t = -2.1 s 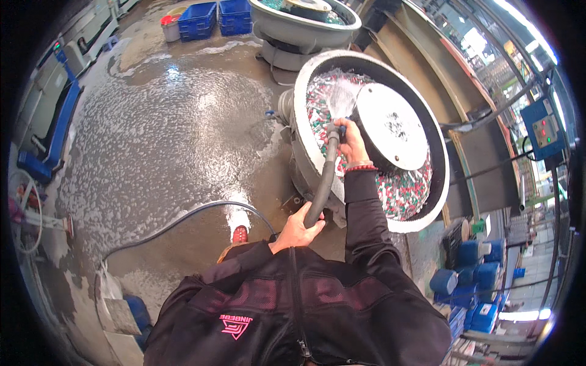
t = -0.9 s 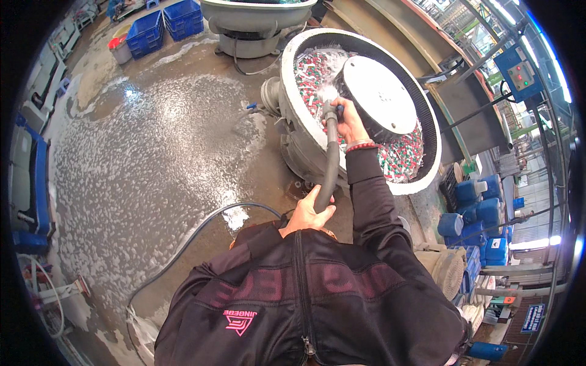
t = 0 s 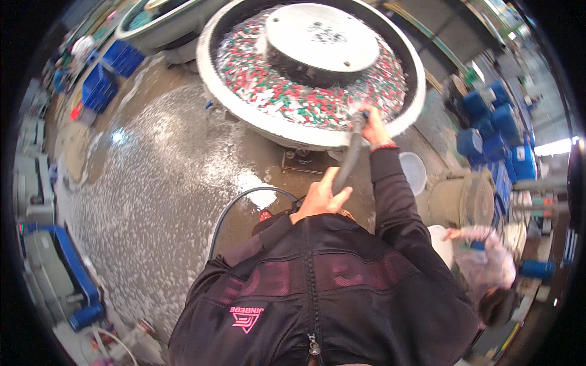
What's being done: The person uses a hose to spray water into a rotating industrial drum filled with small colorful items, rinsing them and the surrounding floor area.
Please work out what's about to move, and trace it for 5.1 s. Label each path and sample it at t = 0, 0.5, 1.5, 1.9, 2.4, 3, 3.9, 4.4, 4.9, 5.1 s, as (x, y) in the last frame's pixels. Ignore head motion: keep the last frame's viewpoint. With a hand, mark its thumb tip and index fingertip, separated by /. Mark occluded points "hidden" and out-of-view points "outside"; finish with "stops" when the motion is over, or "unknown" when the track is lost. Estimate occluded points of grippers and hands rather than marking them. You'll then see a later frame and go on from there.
grey water hose with blue valve: (350, 159) (297, 128) (271, 122) (305, 108) (343, 110) (325, 104) (279, 111) (239, 122) (246, 134) (275, 140)
left hand: (349, 189)/(342, 172) (316, 157)/(301, 145) (280, 148)/(271, 142) (311, 141)/(304, 136) (347, 131)/(342, 124) (343, 126)/(329, 116) (283, 137)/(275, 129) (242, 160)/(237, 155) (242, 159)/(235, 152) (258, 163)/(256, 149)
right hand: (362, 107)/(359, 109) (273, 73)/(272, 77) (263, 75)/(263, 77) (308, 57)/(306, 59) (348, 76)/(345, 79) (294, 66)/(291, 71) (272, 69)/(271, 72) (237, 63)/(238, 67) (264, 87)/(268, 89) (304, 97)/(303, 100)

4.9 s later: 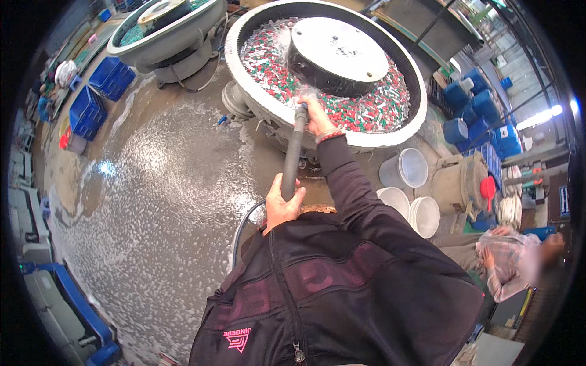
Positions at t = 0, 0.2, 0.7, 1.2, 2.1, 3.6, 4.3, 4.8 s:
grey water hose with blue valve: (292, 158) (327, 162) (345, 141) (315, 151) (294, 154) (244, 212) (293, 312) (285, 343)
left hand: (303, 190)/(294, 182) (326, 192)/(320, 176) (347, 183)/(337, 169) (324, 194)/(315, 183) (309, 190)/(298, 185) (245, 207)/(241, 209) (290, 309)/(290, 312) (285, 337)/(287, 342)
right hand: (299, 100)/(300, 103) (343, 111)/(340, 114) (329, 88)/(326, 96) (300, 86)/(301, 79) (296, 97)/(309, 95) (312, 228)/(309, 215) (325, 248)/(322, 244) (303, 276)/(301, 271)

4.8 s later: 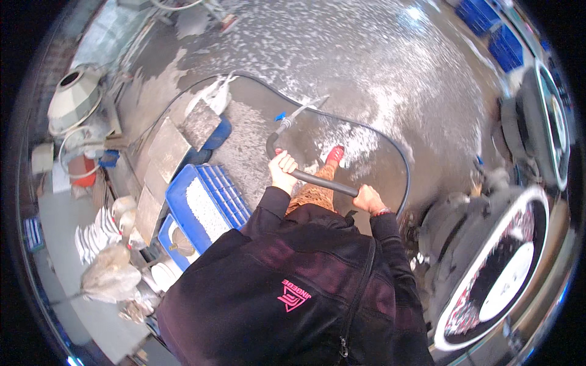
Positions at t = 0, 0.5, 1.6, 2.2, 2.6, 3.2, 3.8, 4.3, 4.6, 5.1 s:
grey water hose with blue valve: (272, 148) (253, 69) outside (397, 16) (433, 39) (425, 23) (450, 32) (431, 7) outside (428, 12)
left hand: (285, 152)/(278, 152) (267, 70)/(263, 67) outside (390, 22)/(385, 19) (422, 48)/(421, 48) (424, 36)/(419, 33) (450, 43)/(446, 41) (436, 17)/(435, 18) outside (416, 20)/(416, 21)
right hand: (358, 198)/(360, 197) (358, 122)/(363, 126) (391, 104)/(392, 105) (407, 106)/(406, 115) (438, 135)/(437, 141) (471, 130)/(469, 138) (474, 133)/(473, 141) (488, 98)/(489, 107) (478, 73)/(480, 83) (461, 94)/(460, 101)

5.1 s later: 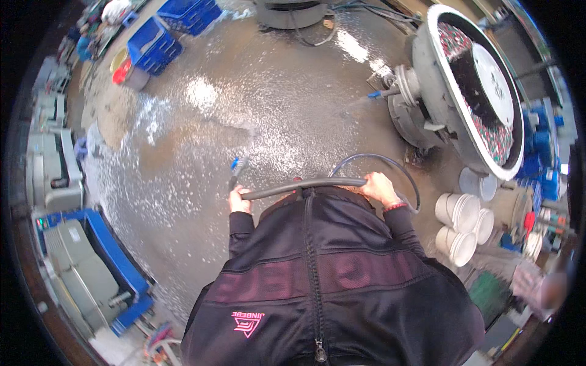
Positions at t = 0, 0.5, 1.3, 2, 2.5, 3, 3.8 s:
grey water hose with blue valve: (233, 185) (279, 155) (308, 150) (407, 126) (474, 148) (493, 141) (499, 121)
left hand: (238, 187)/(238, 185) (287, 163)/(287, 165) (333, 172)/(323, 166) (421, 170)/(414, 144) (481, 188)/(480, 163) (495, 168)/(489, 151) (501, 148)/(494, 129)
right hand: (362, 188)/(367, 185) (387, 198)/(383, 190) (313, 123)/(305, 115) (424, 63)/(432, 65) (497, 92)/(490, 102) (489, 152)/(484, 144) (460, 188)/(461, 184)

